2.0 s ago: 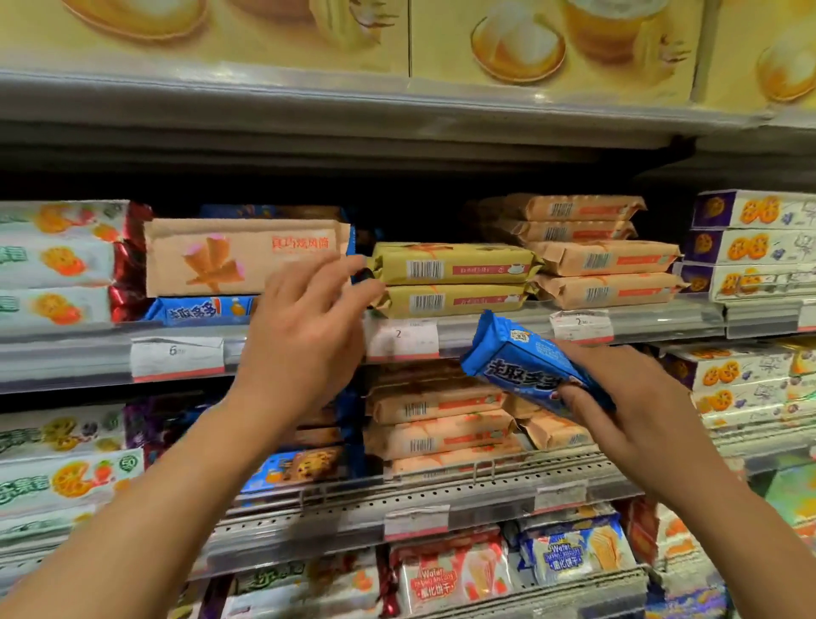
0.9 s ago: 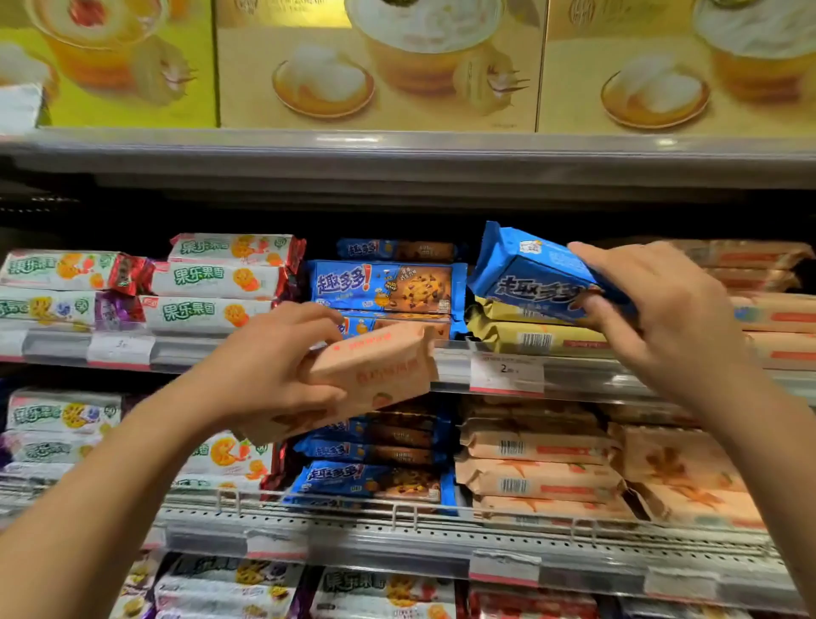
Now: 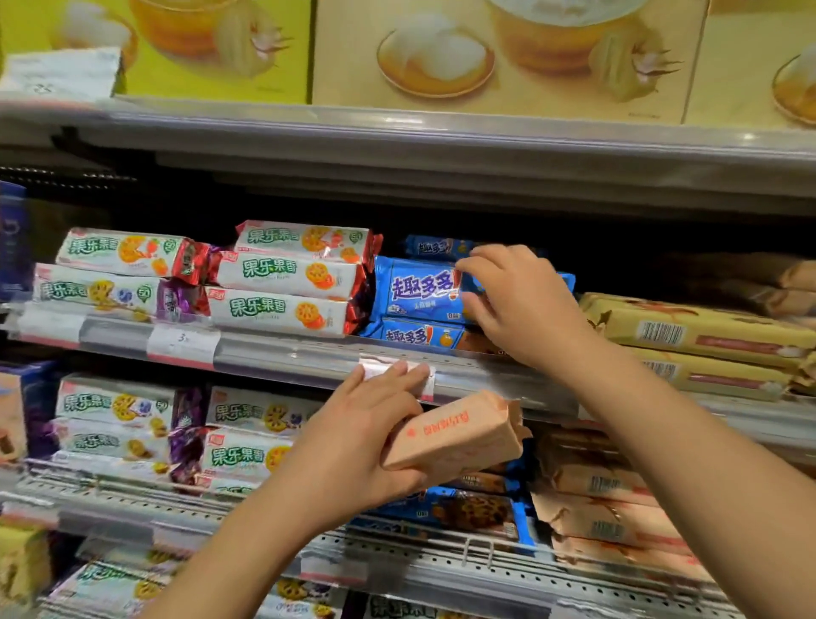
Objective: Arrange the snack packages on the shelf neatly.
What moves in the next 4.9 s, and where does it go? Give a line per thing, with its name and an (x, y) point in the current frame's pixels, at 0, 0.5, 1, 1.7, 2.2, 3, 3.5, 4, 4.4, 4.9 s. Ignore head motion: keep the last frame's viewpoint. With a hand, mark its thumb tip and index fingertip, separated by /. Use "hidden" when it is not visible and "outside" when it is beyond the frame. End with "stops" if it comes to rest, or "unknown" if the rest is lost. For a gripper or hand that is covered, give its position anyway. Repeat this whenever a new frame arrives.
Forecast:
blue chocolate chip cookie pack: (469, 294) (486, 286) stops
peach strawberry cone snack pack: (446, 438) (447, 450) (485, 593) outside outside outside outside stops
left hand: (427, 480)/(430, 419) (421, 495)/(422, 439) (423, 571)/(381, 534) outside/(741, 574) outside outside/(815, 519) outside/(724, 590) outside/(460, 571) outside/(400, 540) (402, 604)/(401, 537)
right hand: (464, 292)/(461, 266) (471, 463)/(478, 409) (559, 586)/(602, 568) outside outside outside outside outside outside/(720, 613) (473, 616)/(491, 536)

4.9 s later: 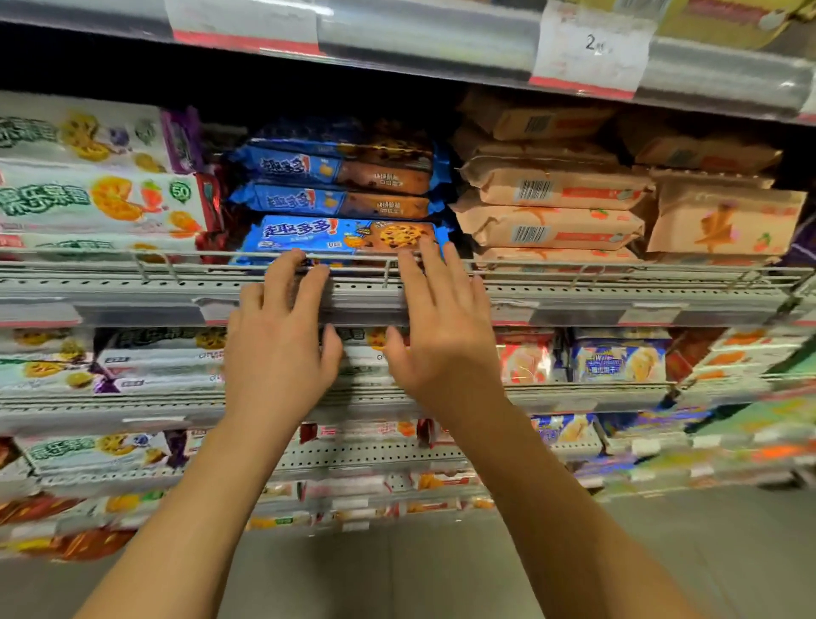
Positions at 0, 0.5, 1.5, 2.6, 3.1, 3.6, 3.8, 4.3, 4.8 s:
white and purple blueberry biscuit pack: (83, 134) (83, 134) (83, 134) (54, 131) (90, 91) outside outside outside outside
left hand: (325, 329)/(314, 272) (314, 351)/(305, 286) outside outside outside outside outside outside outside
right hand: (397, 325)/(414, 255) (388, 329)/(402, 255) (149, 215)/(194, 160) (112, 170)/(118, 113) (129, 76)/(163, 27) outside outside outside outside

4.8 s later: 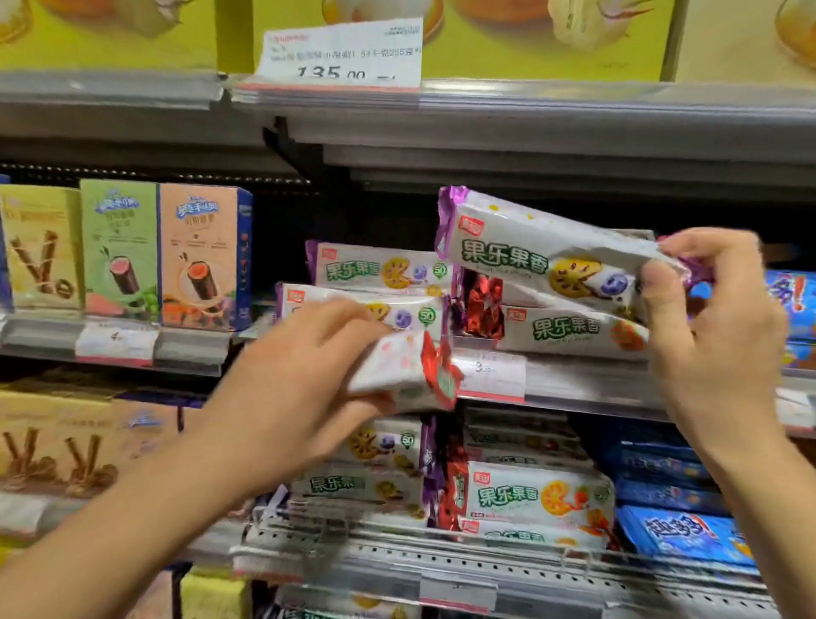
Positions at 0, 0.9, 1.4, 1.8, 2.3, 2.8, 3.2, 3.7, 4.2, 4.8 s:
white and purple blueberry biscuit pack: (561, 255) (385, 273) stops
white and red strawberry biscuit pack: (376, 366) (375, 449) (479, 540) (530, 508) (549, 435) (534, 442) stops
left hand: (383, 407)/(379, 338) (385, 478)/(373, 430) (493, 583)/(473, 485) (453, 505)/(424, 488) (515, 466)/(477, 411) (484, 468)/(469, 421) (472, 490)/(475, 443) (460, 491)/(475, 443) (486, 506)/(482, 458) (321, 284)/(301, 238)
right hand: (655, 266)/(665, 253) (459, 315)/(456, 301) (506, 570)/(516, 498) (602, 544)/(655, 511) (614, 443)/(632, 427) (575, 470)/(599, 425) (579, 476)/(610, 437) (580, 451)/(604, 426) (594, 465)/(614, 431) (555, 313)/(550, 305)

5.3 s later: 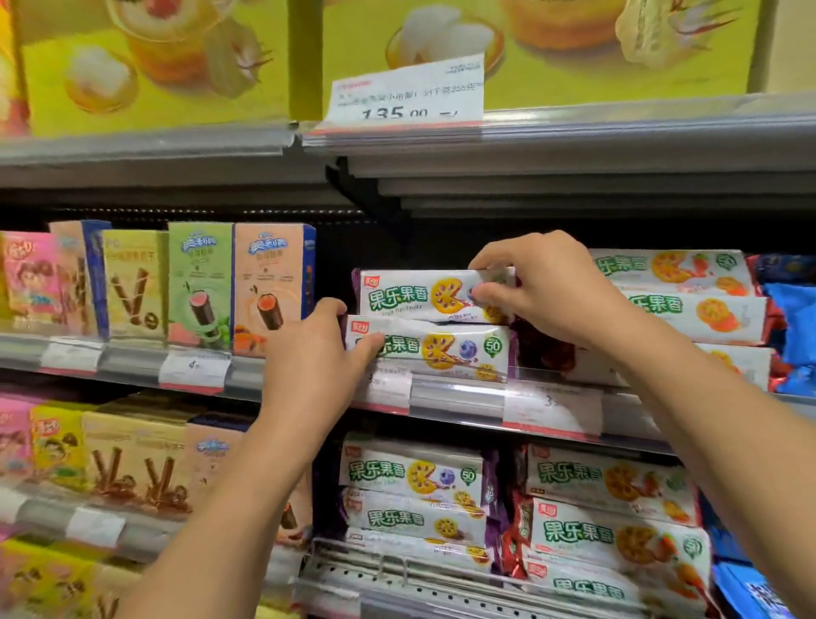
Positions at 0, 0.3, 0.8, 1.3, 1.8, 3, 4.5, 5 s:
white and purple blueberry biscuit pack: (433, 295) (440, 298) (449, 304) (449, 304) (449, 304) hidden hidden hidden
left hand: (380, 326)/(342, 304) (392, 327)/(353, 294) (459, 485)/(444, 439) outside outside outside outside outside
right hand: (467, 285)/(468, 263) (484, 289)/(479, 273) (678, 542)/(660, 523) outside/(729, 608) outside/(726, 606) outside outside outside

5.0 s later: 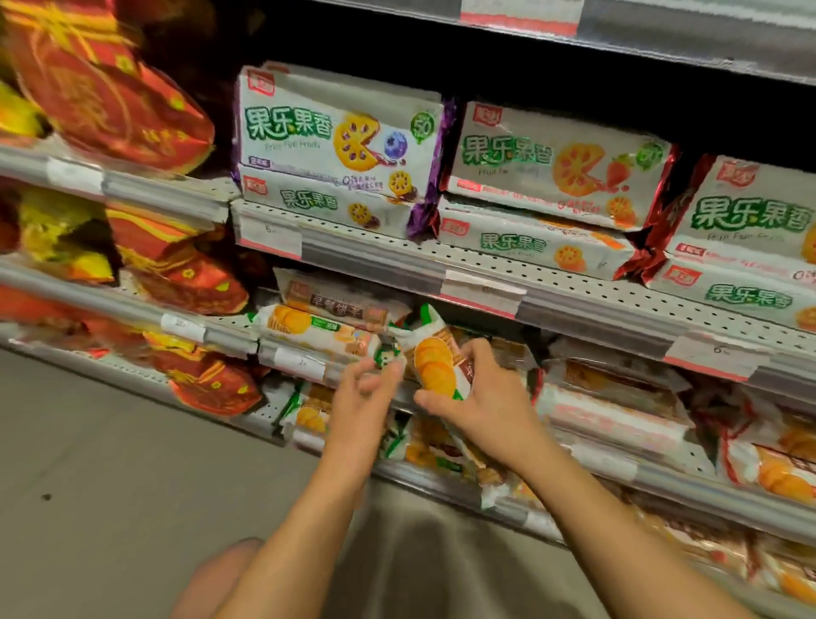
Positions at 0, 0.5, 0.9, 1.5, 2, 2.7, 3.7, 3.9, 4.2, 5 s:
white and green breakfast biscuit roll: (444, 376) (300, 447) (265, 458) (303, 449) (333, 434) (329, 430) (327, 432) (320, 433) (299, 438) (294, 441)
white and red breakfast biscuit roll: (342, 304) (320, 299) (323, 294) (374, 299) (495, 356) (607, 377) hidden hidden hidden hidden
left hand: (401, 363)/(387, 359) (265, 407)/(295, 407) (229, 422)/(266, 419) (265, 412)/(302, 410) (299, 407)/(323, 401) (310, 417)/(323, 400) (295, 412)/(305, 411) (295, 412)/(305, 413) (276, 418)/(284, 417) (274, 417)/(281, 415)
right hand: (413, 396)/(455, 364) (347, 311)/(361, 285) (337, 313)/(350, 283) (399, 321)/(414, 293) (531, 387)/(537, 350) (638, 401)/(670, 399) (450, 347)/(447, 327) (358, 305)/(363, 284) (355, 305)/(352, 270) (353, 316)/(357, 289)

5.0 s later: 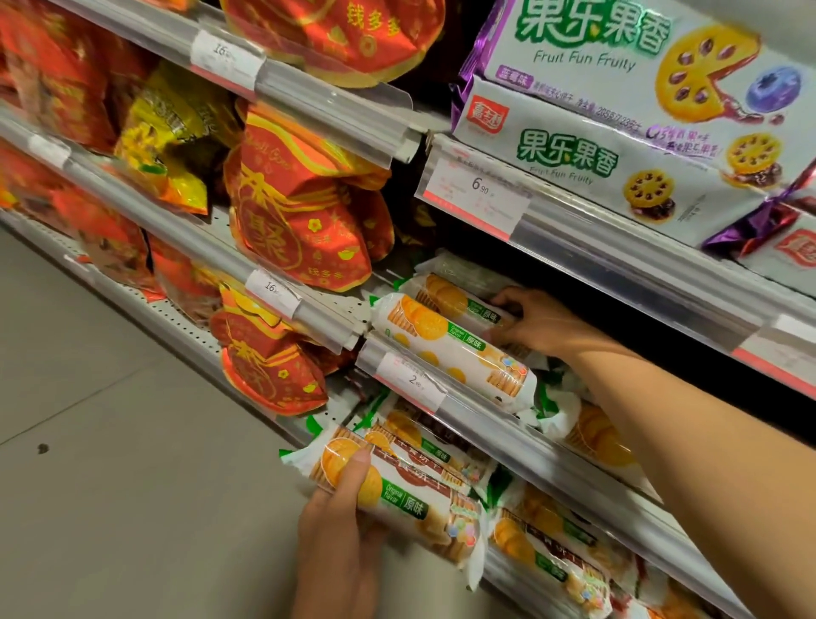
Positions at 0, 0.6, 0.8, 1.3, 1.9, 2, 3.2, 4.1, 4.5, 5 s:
white and green breakfast biscuit roll: (395, 495) (384, 523) (384, 530) (391, 535) (411, 550) (409, 550) (409, 547) (496, 300) (469, 305) (498, 326)
white and green breakfast biscuit roll: (465, 306) (472, 318) (478, 324) (478, 324) (478, 324) (478, 324) (478, 324) hidden hidden hidden
white and green breakfast biscuit roll: (472, 273) (472, 273) (483, 284) (477, 284) (474, 285) (476, 286) (469, 290) hidden hidden hidden
left hand: (374, 451)/(379, 449) (369, 476)/(367, 468) (368, 480)/(367, 470) (372, 487)/(367, 479) (398, 502)/(393, 494) (399, 503)/(393, 493) (388, 494)/(391, 487) (443, 496)/(414, 468) (419, 531)/(397, 488) (427, 535)/(398, 500)
right hand: (481, 335)/(486, 303) (485, 326)/(488, 320) (511, 271)/(508, 279) (500, 292)/(503, 289) (486, 311)/(495, 292) (493, 294)/(498, 292) (493, 294)/(493, 282) (514, 345)/(535, 278) (474, 326)/(491, 276) unknown

